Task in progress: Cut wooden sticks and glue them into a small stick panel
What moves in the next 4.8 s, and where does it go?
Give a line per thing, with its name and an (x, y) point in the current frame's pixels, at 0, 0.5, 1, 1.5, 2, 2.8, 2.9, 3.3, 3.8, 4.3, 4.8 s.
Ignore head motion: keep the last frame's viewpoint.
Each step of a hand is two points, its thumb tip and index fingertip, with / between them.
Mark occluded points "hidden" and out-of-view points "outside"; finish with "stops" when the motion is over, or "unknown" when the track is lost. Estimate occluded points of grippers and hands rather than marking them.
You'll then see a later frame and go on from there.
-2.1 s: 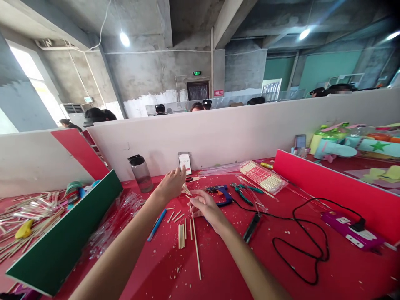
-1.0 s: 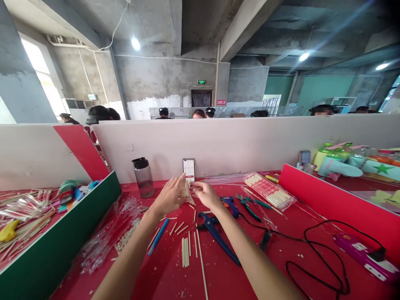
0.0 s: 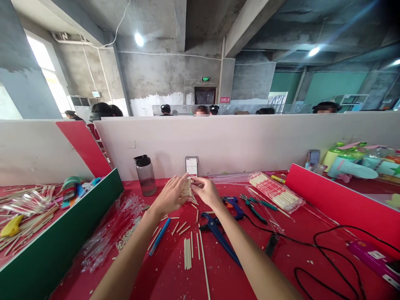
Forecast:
left hand: (191, 198)/(189, 174) (192, 198)/(190, 175) (190, 197)/(190, 175) (191, 197)/(190, 175) (192, 197)/(190, 176) (165, 183)/(168, 177) (166, 184)/(170, 178) (189, 196)/(189, 176) (189, 196)/(190, 179) (177, 205)/(181, 194) (185, 274)/(191, 231)
right hand: (191, 185)/(188, 178) (191, 185)/(188, 178) (190, 188)/(189, 178) (191, 187)/(189, 178) (192, 187)/(188, 179) (187, 188)/(189, 185) (187, 188)/(189, 186) (189, 187)/(188, 185) (188, 186)/(187, 185) (200, 181)/(199, 183) (205, 214)/(204, 219)

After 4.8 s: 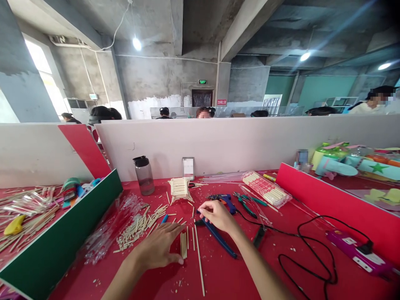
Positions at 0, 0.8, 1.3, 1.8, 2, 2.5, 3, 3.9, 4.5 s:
blue hot glue gun: (226, 200) (226, 200) (226, 200) (226, 200) (226, 200) (226, 200) (226, 200) (217, 202) (213, 203)
short wooden stick: hidden hidden (184, 226) (187, 222) (187, 222) (188, 222) (187, 221) (182, 216) (181, 215)
left hand: (182, 264)/(187, 226) (181, 250)/(184, 216) (184, 236)/(188, 208) (186, 235)/(183, 204) (186, 236)/(184, 206) (188, 238)/(186, 208) (186, 234)/(184, 208) (182, 227)/(181, 204) (182, 226)/(179, 201)
right hand: (200, 210)/(199, 214) (184, 223)/(187, 223) (180, 225)/(182, 225) (185, 221)/(186, 221) (185, 222)/(186, 222) (188, 222)/(186, 223) (189, 217)/(187, 218) unknown

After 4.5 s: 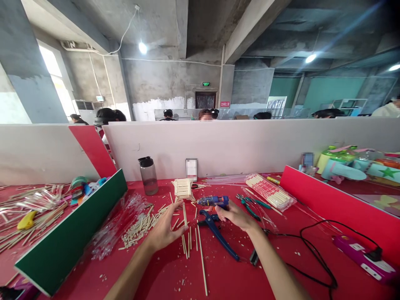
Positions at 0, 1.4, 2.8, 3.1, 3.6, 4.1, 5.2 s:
blue hot glue gun: (217, 203) (209, 206) stops
right hand: (215, 207)/(211, 211) (205, 208)/(207, 215) (205, 211)/(203, 213) (205, 210)/(204, 214) (205, 211)/(206, 218) (205, 213)/(207, 221) (207, 212)/(210, 221)

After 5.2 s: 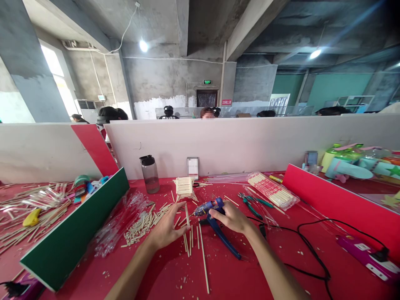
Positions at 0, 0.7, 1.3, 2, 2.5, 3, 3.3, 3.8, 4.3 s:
blue hot glue gun: (211, 207) (213, 205) (218, 201) (232, 195) (231, 196) (232, 198) stops
short wooden stick: (187, 214) (187, 213) (181, 206) (188, 215) (189, 214) (187, 212) (189, 214) stops
left hand: (188, 226)/(186, 203) (188, 224)/(185, 201) (184, 214)/(180, 196) (189, 226)/(188, 203) (189, 227)/(188, 202) (189, 224)/(185, 199) (191, 226)/(186, 202) stops
right hand: (209, 211)/(211, 219) (215, 217)/(217, 217) (218, 213)/(216, 209) (232, 203)/(238, 203) (233, 202)/(237, 202) unknown

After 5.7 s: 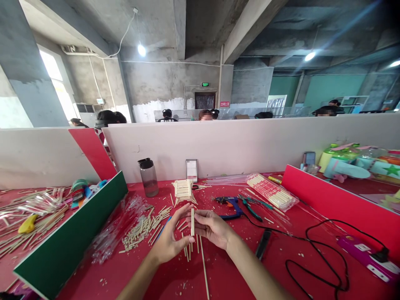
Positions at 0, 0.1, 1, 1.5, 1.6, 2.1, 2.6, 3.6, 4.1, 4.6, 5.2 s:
short wooden stick: (193, 223) (192, 222) (192, 219) (187, 214) (178, 204) hidden hidden hidden (187, 186) stops
left hand: (194, 239)/(189, 206) (194, 238)/(189, 206) (193, 234)/(186, 204) (186, 225)/(181, 200) (180, 215)/(174, 193) (184, 196)/(189, 179) (186, 194)/(193, 179) (186, 197)/(186, 176) (188, 196)/(187, 176) (187, 196)/(191, 182) (190, 196)/(188, 178)
right hand: (195, 215)/(190, 214) (195, 216)/(190, 214) (194, 214)/(189, 212) (195, 213)/(189, 212) (196, 211)/(191, 210) (204, 204)/(200, 205) (205, 203)/(202, 204) (201, 194)/(201, 195) (190, 186)/(189, 179) (189, 186)/(188, 180) (186, 184)/(191, 180)

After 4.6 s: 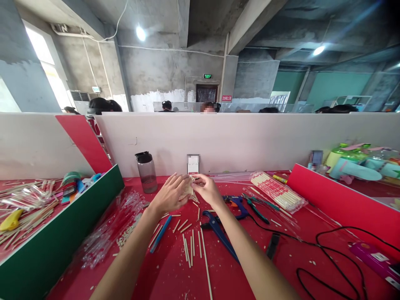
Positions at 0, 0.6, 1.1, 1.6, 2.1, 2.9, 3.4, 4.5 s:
left hand: (189, 195)/(194, 179) (192, 195)/(191, 175) (192, 195)/(189, 175) stops

